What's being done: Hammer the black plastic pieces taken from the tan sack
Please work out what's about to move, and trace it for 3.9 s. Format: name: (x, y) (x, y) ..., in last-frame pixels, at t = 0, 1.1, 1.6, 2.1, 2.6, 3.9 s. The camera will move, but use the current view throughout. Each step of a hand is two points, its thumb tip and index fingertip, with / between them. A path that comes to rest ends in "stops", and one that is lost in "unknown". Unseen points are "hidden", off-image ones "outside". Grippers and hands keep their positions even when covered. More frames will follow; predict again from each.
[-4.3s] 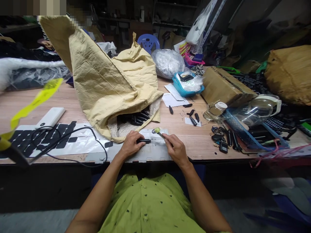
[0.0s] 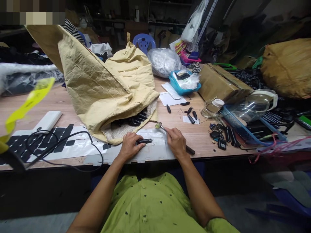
black plastic piece: (144, 141) (141, 162) hidden hidden hidden hidden
black plastic piece: hidden hidden hidden (136, 130) (144, 142) (144, 141)
left hand: (144, 143)/(143, 140) (147, 165)/(147, 161) (132, 127)/(131, 124) (136, 132)/(135, 130) (143, 143)/(143, 141) (144, 144)/(145, 138)

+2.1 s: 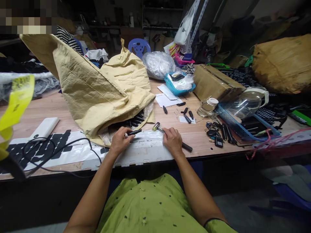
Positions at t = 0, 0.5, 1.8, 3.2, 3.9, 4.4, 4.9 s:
black plastic piece: (134, 133) (142, 144) (143, 143) hidden hidden hidden hidden
black plastic piece: hidden hidden hidden hidden hidden (126, 134) (143, 142)
left hand: (134, 135)/(133, 133) (141, 146)/(141, 143) (143, 147)/(143, 140) (142, 180)/(146, 171) (112, 130)/(115, 124) (128, 136)/(127, 128) (143, 144)/(142, 141)

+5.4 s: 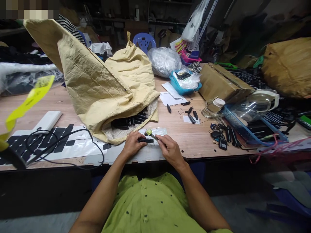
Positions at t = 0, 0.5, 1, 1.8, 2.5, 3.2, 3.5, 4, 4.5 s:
small hammer with yellow-green head: (158, 140) (159, 141) (167, 133) (169, 134) (168, 133) (168, 133) (168, 133) (158, 143) (160, 143)
left hand: (146, 142)/(146, 139) (145, 142)/(146, 140) (145, 142)/(145, 139) (144, 175)/(146, 171) (128, 134)/(130, 130) (142, 141)/(142, 140) (144, 143)/(144, 140) stops
right hand: (160, 140)/(153, 135) (161, 142)/(152, 137) (167, 133)/(162, 129) (167, 133)/(163, 129) (167, 133)/(163, 129) (167, 133)/(163, 129) (166, 132)/(163, 129) (158, 144)/(152, 138) (161, 144)/(153, 139)

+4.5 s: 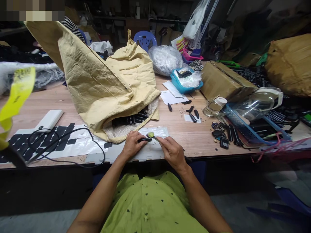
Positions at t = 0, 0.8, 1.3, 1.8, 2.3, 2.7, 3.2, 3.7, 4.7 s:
small hammer with yellow-green head: (160, 142) (169, 133) (169, 135) (169, 134) (168, 134) (169, 133) (169, 134) (158, 143) (170, 131)
left hand: (146, 141)/(147, 139) (145, 140)/(146, 139) (141, 172)/(145, 169) (144, 146)/(144, 142) (134, 118)/(130, 118) (141, 139)/(141, 137) (144, 142)/(145, 139) stops
right hand: (162, 143)/(154, 138) (167, 133)/(164, 130) (167, 133)/(164, 129) (167, 133)/(164, 130) (166, 132)/(163, 130) (166, 133)/(163, 130) (166, 133)/(163, 131) (158, 144)/(151, 138) (169, 130)/(164, 126)

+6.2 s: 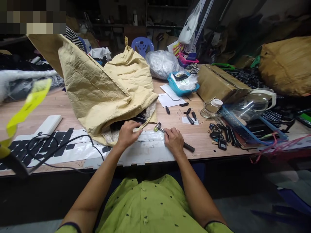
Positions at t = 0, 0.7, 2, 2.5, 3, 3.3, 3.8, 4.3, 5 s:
small hammer with yellow-green head: (168, 134) (168, 134) (168, 134) (158, 143) (159, 144) (170, 133) stops
left hand: (141, 130)/(141, 126) (128, 105)/(116, 92) (145, 143)/(145, 140) (145, 143)/(146, 140) (145, 142)/(146, 140) (145, 143)/(145, 139) (146, 143)/(146, 143) (143, 177)/(147, 173) (148, 176)/(150, 170)
right hand: (166, 133)/(163, 130) (166, 133)/(162, 131) (166, 133)/(163, 131) (157, 144)/(151, 138) (159, 144)/(153, 141) (167, 132)/(163, 129) (168, 131)/(166, 129) stops

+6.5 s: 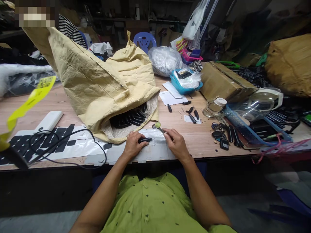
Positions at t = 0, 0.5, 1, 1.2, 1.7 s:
small hammer with yellow-green head: (167, 134) (159, 141) (171, 131) stops
black plastic piece: (144, 140) (145, 139) (144, 140) (145, 140) (145, 165)
left hand: (147, 141)/(145, 139) (146, 141)/(146, 140) (146, 142)/(145, 139) (148, 141)/(146, 140) (147, 172)/(147, 166)
right hand: (165, 133)/(160, 129) (160, 141)/(153, 137) (169, 130)/(165, 126) stops

